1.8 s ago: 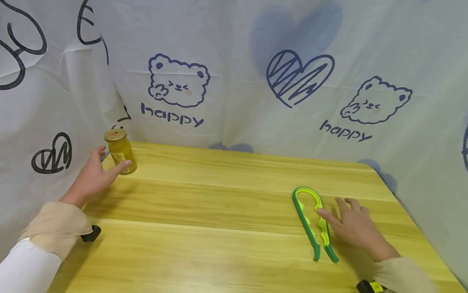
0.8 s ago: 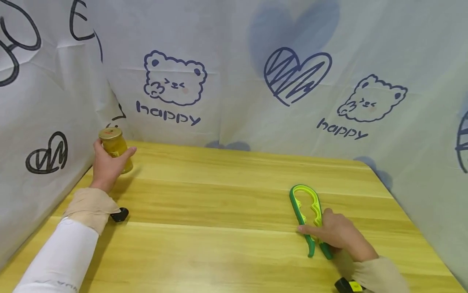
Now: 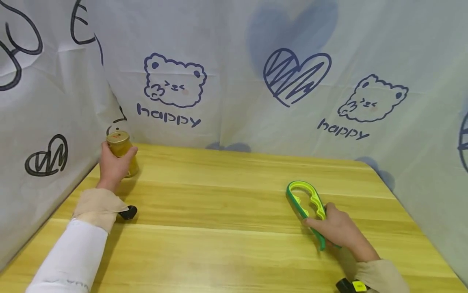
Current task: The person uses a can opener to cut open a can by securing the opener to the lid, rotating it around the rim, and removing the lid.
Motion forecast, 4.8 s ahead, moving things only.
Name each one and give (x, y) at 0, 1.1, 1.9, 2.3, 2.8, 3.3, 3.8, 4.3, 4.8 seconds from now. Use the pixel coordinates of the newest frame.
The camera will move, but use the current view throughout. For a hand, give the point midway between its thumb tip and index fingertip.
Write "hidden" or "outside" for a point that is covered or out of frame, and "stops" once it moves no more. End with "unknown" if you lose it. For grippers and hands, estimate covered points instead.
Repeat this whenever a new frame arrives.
glass jar of yellow fruit: (123, 155) (164, 161) (196, 169) (210, 175) (229, 179) (246, 187) (260, 198) (269, 209) (271, 213)
green jar opener: (310, 213) (313, 197) (301, 183) (289, 177) (289, 174) (288, 175) (282, 177) (275, 182) (273, 188)
gold metal jar lid: (118, 137) (160, 143) (195, 151) (210, 157) (229, 162) (247, 171) (262, 180) (276, 186) (278, 191)
left hand: (128, 142) (168, 147) (200, 156) (215, 162) (234, 168) (251, 175) (267, 185) (281, 200) (283, 201)
right hand: (307, 214) (307, 202) (297, 194) (290, 189) (291, 186) (290, 188) (285, 190) (281, 196) (279, 202)

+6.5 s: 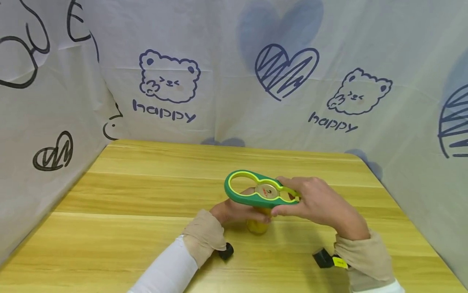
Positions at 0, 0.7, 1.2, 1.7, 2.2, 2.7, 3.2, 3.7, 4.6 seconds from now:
green jar opener: (264, 190) (264, 190) (263, 190) (264, 189) (268, 181) (269, 169) (289, 165) (304, 158) (306, 168)
gold metal jar lid: (268, 191) (268, 191) (267, 191) (268, 190) (272, 183) (280, 173) (287, 164) (304, 155) (305, 164)
right hand: (269, 193) (268, 192) (268, 193) (269, 191) (273, 185) (277, 179) (293, 177) (303, 164) (302, 170)

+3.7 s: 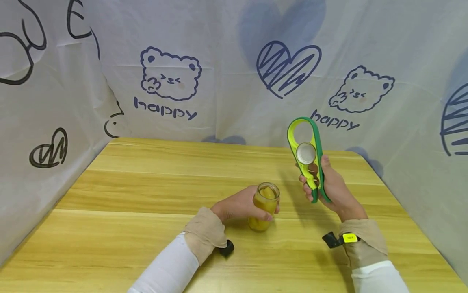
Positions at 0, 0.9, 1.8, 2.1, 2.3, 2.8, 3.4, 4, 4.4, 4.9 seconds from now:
green jar opener: (306, 156) (308, 167) (302, 174) (301, 174) (301, 176) (302, 179) (302, 181) (298, 185) (299, 186) (301, 187)
gold metal jar lid: (306, 153) (307, 163) (301, 169) (300, 170) (300, 171) (300, 174) (300, 176) (295, 180) (297, 180) (299, 182)
right hand: (305, 162) (304, 168) (301, 174) (299, 175) (302, 177) (303, 178) (302, 180) (298, 183) (294, 185) (290, 192)

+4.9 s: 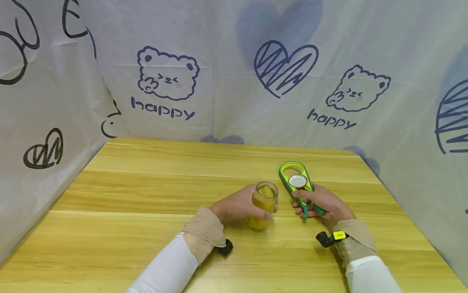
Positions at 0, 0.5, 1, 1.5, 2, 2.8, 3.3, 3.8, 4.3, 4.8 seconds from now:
right hand: (288, 192) (290, 196) (293, 197) (295, 198) (296, 195) stops

